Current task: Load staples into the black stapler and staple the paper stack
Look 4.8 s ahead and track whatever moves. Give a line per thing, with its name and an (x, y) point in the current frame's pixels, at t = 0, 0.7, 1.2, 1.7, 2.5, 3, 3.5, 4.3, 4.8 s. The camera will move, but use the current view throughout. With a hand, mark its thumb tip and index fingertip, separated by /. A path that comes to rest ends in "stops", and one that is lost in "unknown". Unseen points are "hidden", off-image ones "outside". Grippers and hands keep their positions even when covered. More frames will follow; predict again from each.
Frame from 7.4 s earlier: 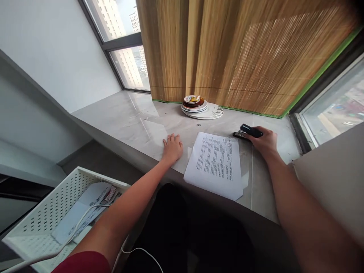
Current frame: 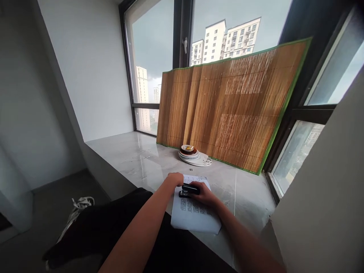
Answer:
black stapler: (190, 190) (203, 179) (216, 177) (196, 186) (197, 187) (197, 185) (198, 183) (198, 186) (197, 186)
left hand: (182, 182)/(184, 180) (180, 186)/(183, 184) (189, 190)/(193, 184) (191, 194)/(192, 183) (194, 171)/(196, 170) (179, 175)/(180, 171) (190, 195)/(192, 183) (192, 195)/(193, 183) (189, 195)/(190, 181)
right hand: (189, 195)/(188, 190) (202, 181)/(203, 175) (214, 176)/(216, 171) (196, 188)/(192, 179) (197, 190)/(197, 185) (196, 186)/(196, 181) (200, 186)/(200, 181) (210, 187)/(206, 179) (210, 186)/(208, 178)

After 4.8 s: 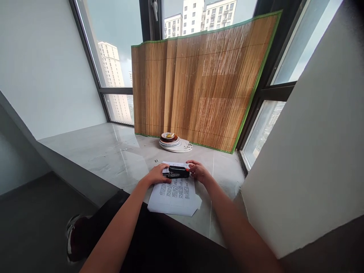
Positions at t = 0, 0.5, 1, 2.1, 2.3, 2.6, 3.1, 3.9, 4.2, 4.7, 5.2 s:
black stapler: (177, 172) (176, 172) (170, 170) (171, 171) (173, 171) (177, 172) stops
left hand: (170, 183)/(171, 168) (166, 159)/(168, 162) (161, 162)/(166, 163) (174, 169)/(172, 169) (172, 165)/(171, 166) (152, 157)/(155, 159) (154, 163)/(159, 161) (156, 161)/(155, 160) (160, 160)/(158, 160) (165, 162)/(164, 160) (167, 169)/(168, 168)
right hand: (190, 171)/(187, 163) (179, 176)/(178, 169) (173, 174)/(167, 173) (173, 172)/(169, 174) (177, 167)/(175, 170) (199, 164)/(197, 166) (198, 165)/(195, 161) (175, 175)/(173, 167) stops

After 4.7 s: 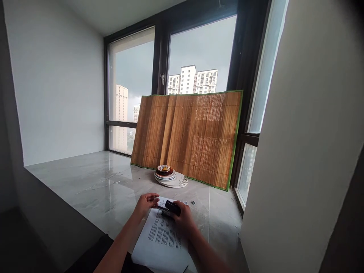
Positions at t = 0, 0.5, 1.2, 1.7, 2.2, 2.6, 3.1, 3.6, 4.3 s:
black stapler: (172, 209) (171, 210) (173, 209) (175, 214) (189, 199) (190, 204) (185, 206) stops
stack of printed paper: (163, 236) (163, 236) (163, 236) (163, 236) (165, 233) (161, 239) (158, 245) (155, 244) (155, 244)
left hand: (160, 199)/(159, 197) (162, 208)/(163, 207) (163, 208)/(163, 207) (163, 214)/(166, 203) (165, 215)/(166, 209) (168, 219)/(170, 211) (171, 224)/(178, 214) stops
right hand: (171, 214)/(171, 205) (171, 215)/(169, 205) (173, 213)/(172, 204) (173, 217)/(172, 207) (187, 200)/(189, 193) (187, 207)/(187, 199) (183, 207)/(179, 199) stops

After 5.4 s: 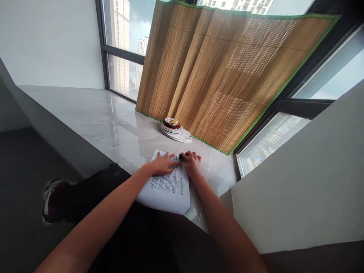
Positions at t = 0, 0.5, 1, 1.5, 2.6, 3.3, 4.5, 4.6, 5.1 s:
black stapler: (184, 158) (196, 153) (167, 159) (184, 168) (184, 168) (175, 164) (171, 162) stops
left hand: (173, 169)/(180, 164) (173, 168)/(180, 164) (150, 144)/(157, 143) (148, 144)/(155, 141) (144, 144)/(150, 142) (160, 156)/(162, 157) (155, 154)/(160, 155) stops
right hand: (186, 160)/(179, 154) (201, 158)/(197, 149) (170, 163)/(168, 156) (189, 158)/(188, 154) (157, 151)/(152, 148) (173, 160)/(174, 157) (183, 158)/(178, 162) (184, 159)/(179, 162) (185, 158)/(181, 161)

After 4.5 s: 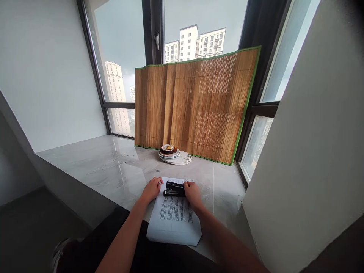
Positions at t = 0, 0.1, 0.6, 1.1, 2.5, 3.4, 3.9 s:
black stapler: (175, 190) (175, 190) (174, 190) (173, 189) (172, 182) (173, 190) (171, 190)
left hand: (158, 185)/(163, 185) (158, 185)/(163, 185) (156, 183)/(162, 184) (157, 177)/(159, 178) (166, 184)/(166, 181) (163, 175)/(161, 174) (168, 180)/(168, 177)
right hand: (185, 182)/(181, 188) (187, 183)/(182, 187) (187, 182)/(185, 186) (175, 192)/(175, 186) (177, 184)/(171, 181) (173, 189)/(174, 181) (171, 186)/(171, 187)

